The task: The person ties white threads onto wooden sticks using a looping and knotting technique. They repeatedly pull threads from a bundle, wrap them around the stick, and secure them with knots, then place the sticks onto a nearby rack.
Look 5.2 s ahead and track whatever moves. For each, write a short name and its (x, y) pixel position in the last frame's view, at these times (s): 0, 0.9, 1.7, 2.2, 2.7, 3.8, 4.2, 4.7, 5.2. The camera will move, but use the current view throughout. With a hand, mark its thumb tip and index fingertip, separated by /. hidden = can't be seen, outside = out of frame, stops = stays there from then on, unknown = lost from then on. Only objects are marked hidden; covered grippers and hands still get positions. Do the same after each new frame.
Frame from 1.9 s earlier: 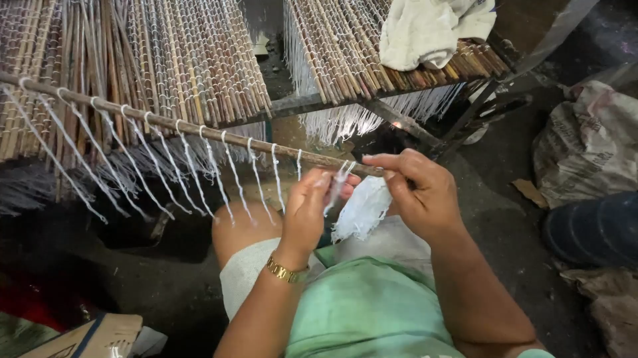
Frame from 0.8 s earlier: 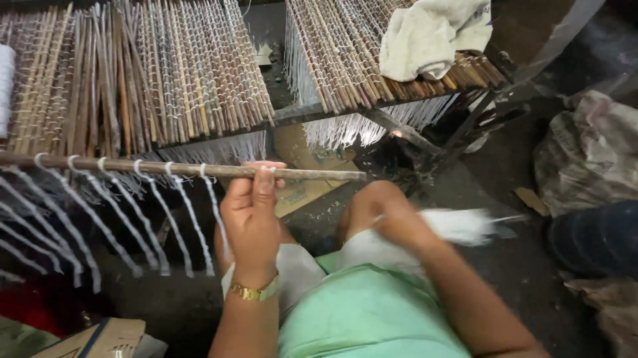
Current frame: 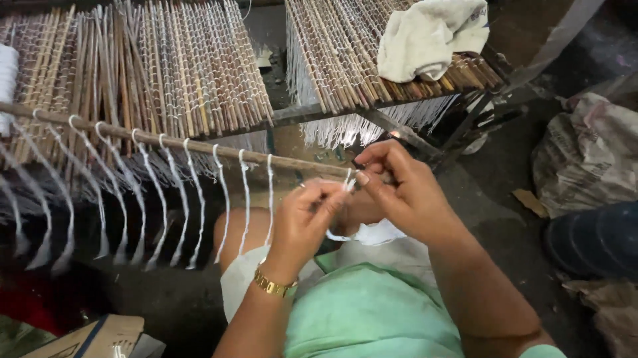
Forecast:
dark brown wooden stick with white threads: (164, 140) (169, 139) outside hidden hidden (287, 24) (268, 46) (258, 57) (264, 60)
left hand: (347, 194)/(346, 195) (320, 181)/(320, 180) (306, 196)/(317, 204) (317, 203)/(327, 209) (318, 207)/(327, 213) (323, 209)/(332, 213) (322, 208)/(332, 214) (325, 209)/(333, 215) (325, 208)/(330, 222)
right hand: (362, 178)/(359, 160) (375, 174)/(355, 165) (460, 26)/(454, 12) outside outside (314, 90)/(307, 68) (304, 108)/(298, 92) (281, 108)/(279, 92) (155, 132)/(154, 131)

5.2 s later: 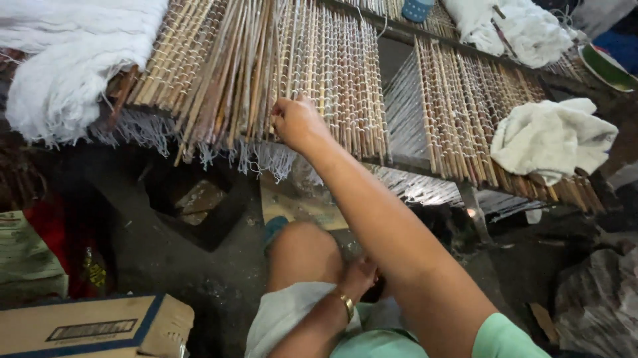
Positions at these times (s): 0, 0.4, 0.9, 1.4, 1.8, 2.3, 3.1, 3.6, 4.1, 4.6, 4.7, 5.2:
light tan wooden stick: (276, 62) (294, 46) (309, 48) (444, 74) (431, 79) (440, 111) (591, 352) outside outside (553, 348) (549, 338) (504, 299)
bundle of white threads: (433, 307) (433, 307) (433, 307) (433, 307) (433, 307) (433, 307) (443, 314) (446, 313) (451, 314) (463, 305) (458, 299) (428, 285)
left hand: (379, 253)/(379, 270) (375, 254)/(376, 268) (374, 255)/(371, 264) (365, 245)/(372, 254) (359, 242)/(368, 252) (358, 243)/(364, 252) (407, 319)/(412, 299) (401, 310)/(415, 305) (414, 314)/(418, 304) (443, 284)/(437, 271) (454, 283)/(445, 264) (435, 263)/(431, 250)
right hand: (275, 122)/(273, 120) (290, 109)/(286, 113) (302, 110)/(298, 103) (466, 137)/(460, 120) (450, 128)/(438, 114) (469, 147)/(455, 137) outside outside outside outside outside (591, 346)/(585, 352)

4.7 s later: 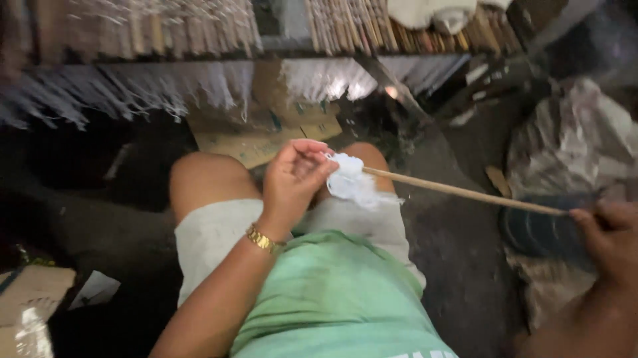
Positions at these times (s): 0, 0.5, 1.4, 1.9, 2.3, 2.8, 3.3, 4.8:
light tan wooden stick: (464, 193) (414, 167) (414, 168) (408, 169) (299, 158) (310, 145) (252, 109) (225, 113)
bundle of white threads: (351, 181) (309, 174) (304, 170) (300, 162) (329, 195) (337, 179) stops
left hand: (333, 165)/(322, 149) (294, 149)/(289, 136) (271, 137)/(281, 139) (279, 141)/(276, 137) (295, 154)/(289, 149) (275, 142)/(274, 138) (263, 136)/(273, 136) (338, 170)/(336, 161)
right hand: (570, 210)/(579, 220) (494, 188)/(492, 195) (497, 187)/(496, 193) (498, 195)/(507, 207) (371, 180)/(372, 172) (368, 156)/(362, 144) (361, 155)/(366, 145) (347, 157)/(351, 149)

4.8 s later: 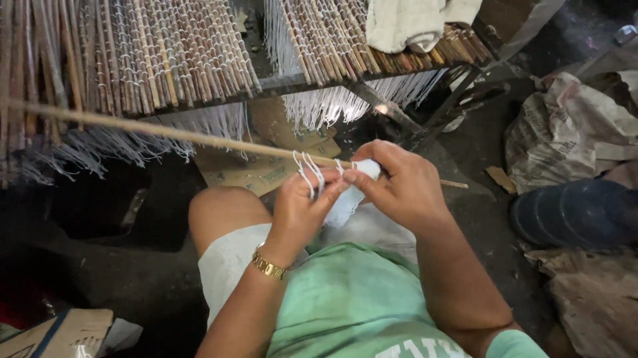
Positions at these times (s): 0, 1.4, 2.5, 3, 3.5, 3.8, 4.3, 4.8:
light tan wooden stick: (244, 146) (270, 145) (264, 138) (334, 137) (325, 127) (348, 35) (276, 102) (260, 121)
bundle of white threads: (349, 196) (351, 200) (348, 192) (373, 183) (373, 174) (433, 139) (389, 156) (359, 184)
left hand: (348, 183)/(345, 175) (287, 155)/(279, 153) (266, 146)/(282, 162) (169, 142)/(174, 135) (181, 138)/(186, 133) (199, 159)/(223, 173) (369, 148)/(370, 140) (342, 149)/(343, 152)
right hand: (354, 170)/(357, 162) (369, 161)/(377, 156) (358, 154)/(370, 149) (403, 153)/(407, 148) (405, 141)/(412, 132) (474, 66)/(474, 71) (409, 128)/(405, 121) (378, 151)/(372, 138)

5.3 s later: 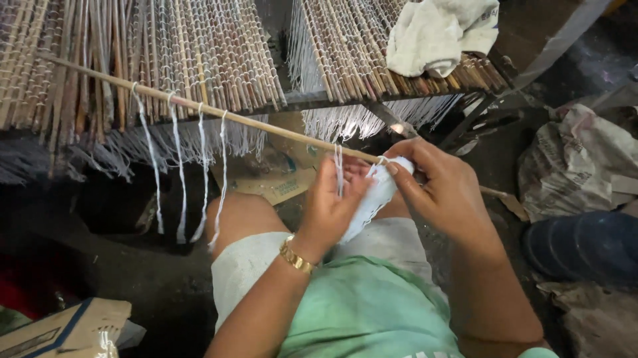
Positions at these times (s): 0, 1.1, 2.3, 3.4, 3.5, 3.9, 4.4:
light tan wooden stick: (274, 129) (296, 133) (285, 121) (324, 55) (313, 79) (237, 131) (220, 138)
bundle of white threads: (373, 197) (375, 197) (373, 204) (408, 160) (397, 163) (365, 213) (372, 205)
left hand: (371, 179)/(360, 168) (330, 166)/(329, 163) (319, 150)/(334, 164) (272, 188)/(281, 187) (301, 177)/(306, 170) (317, 147)/(332, 144) (364, 175)/(367, 177)
right hand: (390, 170)/(388, 160) (401, 167)/(403, 161) (396, 167)/(396, 165) (439, 105)/(445, 96) (428, 123)/(426, 108) (403, 174)/(398, 165) (400, 175)/(398, 170)

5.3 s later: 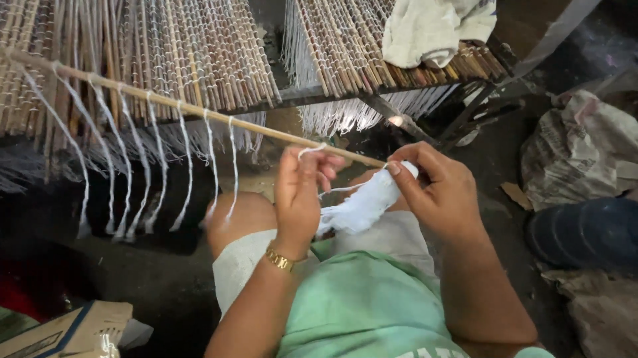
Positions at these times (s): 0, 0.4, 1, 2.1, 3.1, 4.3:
light tan wooden stick: (224, 118) (214, 112) (214, 113) (196, 101) (221, 103) (201, 123)
bundle of white threads: (367, 202) (368, 199) (370, 203) (356, 201) (387, 183) (367, 202)
left hand: (321, 159)/(332, 159) (353, 180)/(348, 173) (341, 172)/(341, 162) (240, 144)/(252, 131) (386, 170)/(384, 163) (329, 150)/(341, 148)
right hand: (391, 165)/(391, 165) (389, 168)/(387, 168) (391, 165)/(408, 172) (383, 162)/(397, 165) (409, 146)/(403, 143) (398, 179)/(395, 166)

